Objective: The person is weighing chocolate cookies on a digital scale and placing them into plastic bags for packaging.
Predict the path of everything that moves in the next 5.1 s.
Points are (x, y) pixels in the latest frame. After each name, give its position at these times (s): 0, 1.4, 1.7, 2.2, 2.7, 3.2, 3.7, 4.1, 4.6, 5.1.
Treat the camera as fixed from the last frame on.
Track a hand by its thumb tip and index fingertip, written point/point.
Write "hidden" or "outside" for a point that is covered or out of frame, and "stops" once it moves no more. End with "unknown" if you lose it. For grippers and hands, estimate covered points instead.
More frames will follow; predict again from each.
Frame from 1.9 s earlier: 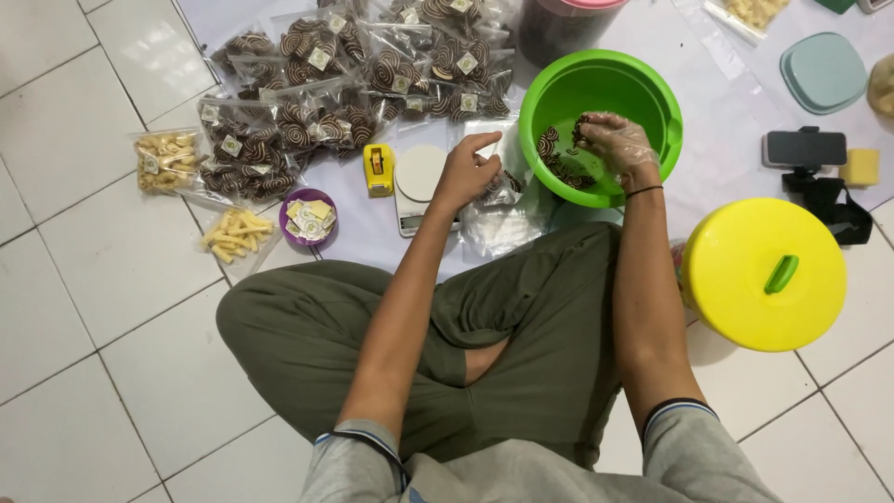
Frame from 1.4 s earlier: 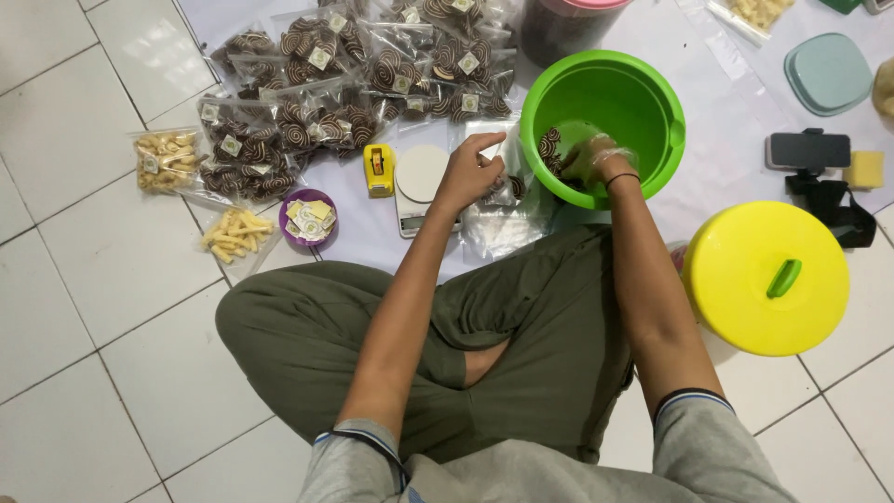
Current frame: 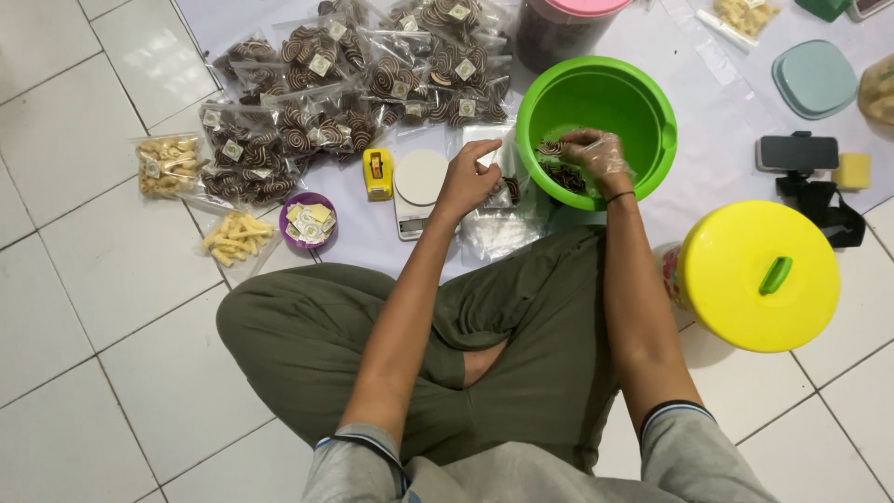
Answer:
clear plastic bag of chocolate swirl cookies: (503, 183) (508, 180) (509, 179) (505, 182) (505, 181) (502, 180) (504, 176) (482, 181) (450, 182) (435, 163)
left hand: (495, 169)/(500, 145) (494, 174)/(508, 150) (496, 175)/(507, 149) (496, 174)/(506, 149) (494, 174)/(504, 149) (492, 173)/(502, 147) (486, 172)/(502, 143) (460, 160)/(479, 136) (438, 150)/(459, 144) (339, 154)/(338, 136)
right hand: (557, 149)/(562, 137) (540, 153)/(532, 147) (575, 171)/(578, 155) (546, 185)/(546, 178) (555, 175)/(556, 163) (561, 165)/(566, 155) (502, 168)/(500, 157) (492, 209)/(498, 167) (471, 179)/(462, 164) (457, 133)/(460, 141)

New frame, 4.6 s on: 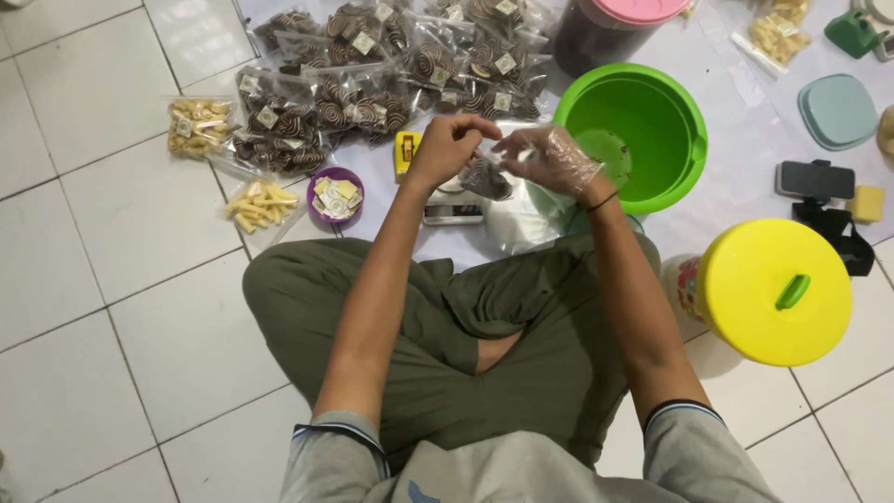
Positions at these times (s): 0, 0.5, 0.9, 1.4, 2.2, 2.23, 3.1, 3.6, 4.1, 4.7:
clear plastic bag of chocolate swirl cookies: (483, 170) (466, 152) (452, 162) stops
chocolate swirl cookie: hidden hidden hidden hidden hidden hidden (474, 162) (493, 157) (577, 143) hidden
left hand: (475, 138)/(496, 134) (375, 132)/(375, 114) (362, 131)/(362, 111) (363, 131)/(363, 112) (422, 169)/(421, 147) (428, 175)/(428, 152) (448, 195)/(453, 170) (447, 197)/(451, 173) (442, 192)/(444, 158) (396, 155)/(390, 127)
right hand: (505, 170)/(497, 154) (491, 125)/(494, 133) (505, 152)/(516, 159) (523, 144)/(532, 135) (490, 165)/(493, 163) (498, 159)/(494, 159) (472, 167)/(477, 160) (491, 160)/(498, 154) (568, 141)/(580, 140) (609, 137)/(611, 137)

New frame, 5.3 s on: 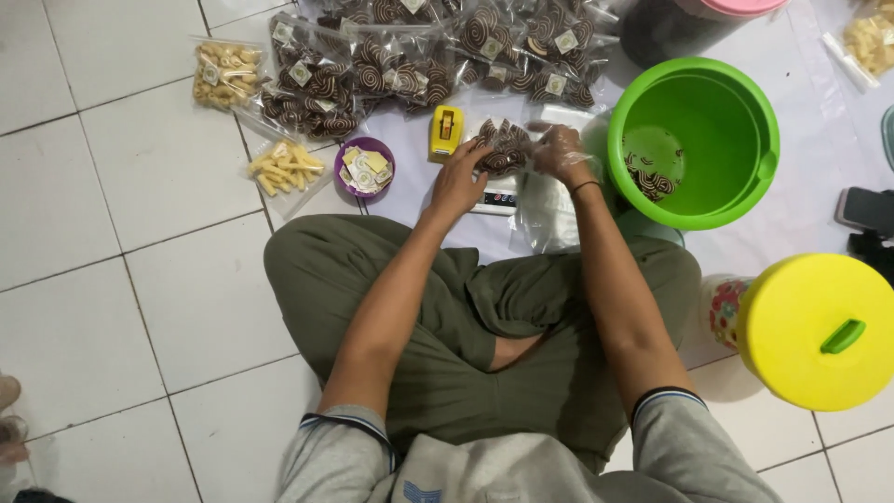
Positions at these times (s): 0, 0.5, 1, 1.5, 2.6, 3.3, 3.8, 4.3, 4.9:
clear plastic bag of chocolate swirl cookies: (501, 147) (498, 148) (495, 150) (495, 150) (534, 139) (508, 151) (519, 145) (552, 128) (543, 131)
left hand: (483, 175)/(492, 149) (485, 172)/(488, 149) (446, 129)/(444, 98) (436, 127)/(431, 95) (374, 165)/(375, 154) (390, 155)/(374, 154) (495, 122)/(495, 117) (535, 82)/(543, 77) (497, 60)/(500, 58)
right hand: (520, 148)/(524, 132) (533, 143)/(537, 133) (661, 170)/(673, 170) (648, 182)/(658, 181) (545, 111)/(549, 117) (531, 125)/(530, 129) (546, 116)/(547, 124) (639, 149)/(616, 92) (560, 130)/(564, 110)

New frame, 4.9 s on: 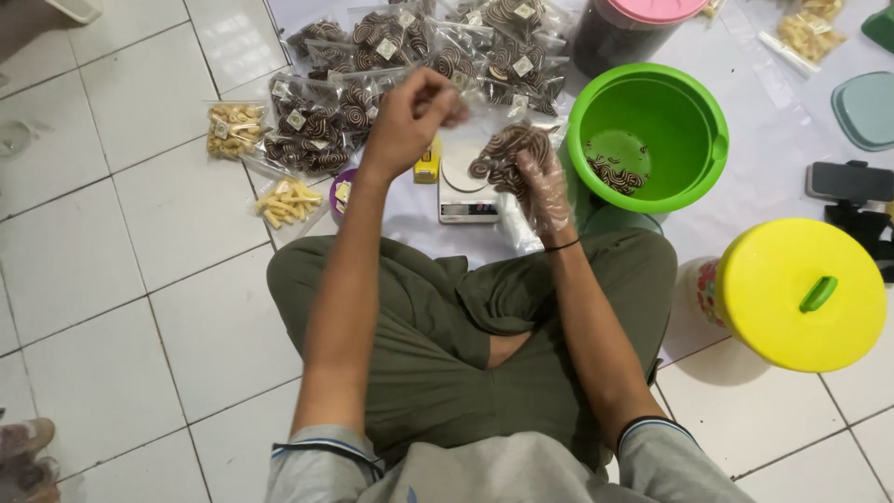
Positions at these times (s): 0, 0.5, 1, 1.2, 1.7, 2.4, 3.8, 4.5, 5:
clear plastic bag of chocolate swirl cookies: (506, 151) (492, 168) (479, 172) (478, 173) (477, 181) (481, 177) (479, 216) (476, 219) (475, 224)
small paper label: hidden hidden hidden (477, 167) (484, 181) (501, 170) (493, 230) (490, 233) (489, 241)
left hand: (452, 94)/(455, 93) (466, 161)/(466, 163) (477, 166)/(475, 168) (479, 169)/(471, 160) (468, 169)/(467, 166) (498, 172)/(459, 144) (458, 175)/(466, 167) (459, 180)/(462, 175) (459, 186)/(457, 184)
right hand: (522, 149)/(525, 132) (512, 154)/(502, 133) (474, 187)/(474, 162) (481, 184)/(478, 157) (519, 159)/(480, 153) (522, 167)/(493, 155) (514, 170)/(507, 161) (501, 172)/(497, 169) (511, 176)/(507, 175)

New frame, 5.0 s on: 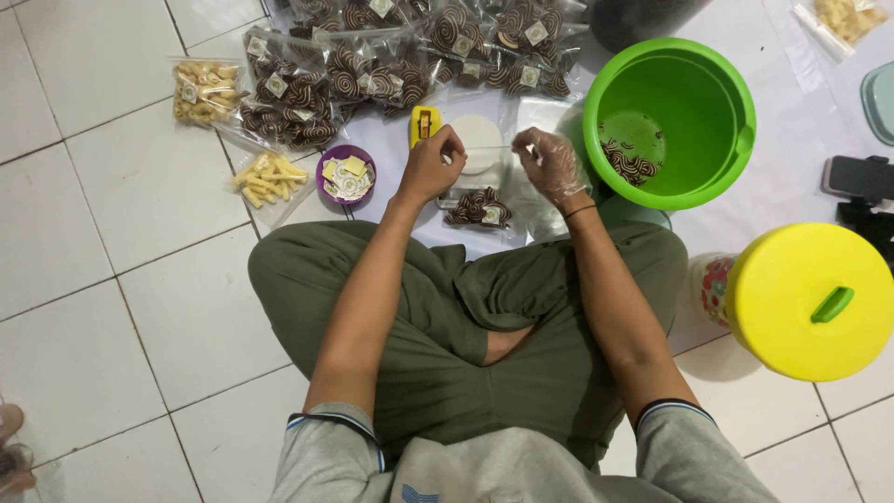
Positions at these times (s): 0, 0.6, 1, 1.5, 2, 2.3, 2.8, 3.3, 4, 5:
clear plastic bag of chocolate swirl cookies: (478, 197) (478, 196) (478, 200) (478, 202) (478, 200) (475, 196) (476, 186) (487, 151) (497, 161) (497, 148)
left hand: (461, 155)/(459, 152) (473, 152)/(471, 151) (474, 153)/(475, 155) (476, 156)/(477, 156) (471, 161)/(472, 157) (463, 158)/(467, 155) (467, 150)/(471, 139) (467, 135)/(473, 135) (488, 141)/(488, 135) (480, 118)/(490, 110)
right hand: (518, 145)/(514, 145) (521, 151)/(510, 145) (508, 152)/(508, 147) (503, 154)/(505, 155) (504, 153)/(503, 154) (508, 153)/(501, 154) (512, 145)/(512, 133) (527, 132)/(522, 130) (528, 126)/(523, 130) (526, 124)/(525, 114)

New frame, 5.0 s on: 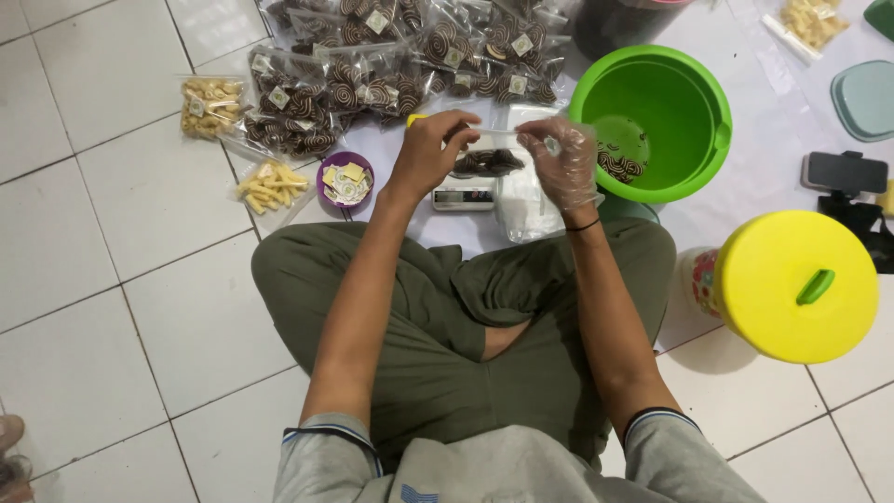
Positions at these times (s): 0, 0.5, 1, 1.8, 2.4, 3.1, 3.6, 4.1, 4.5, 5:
clear plastic bag of chocolate swirl cookies: (489, 158) (496, 163) (495, 159) (505, 167) stops
left hand: (472, 130)/(481, 122) (472, 143)/(477, 138) (483, 143)/(480, 126) (405, 145)/(402, 141) (414, 155)/(411, 161) (417, 160)/(416, 164) (419, 176)/(417, 179) (410, 187)/(415, 199) (410, 176)/(409, 177) (416, 176)/(415, 179)
right hand: (517, 135)/(515, 126) (526, 140)/(518, 137) (517, 137)/(520, 119) (521, 143)/(522, 139) (529, 150)/(529, 148) stops

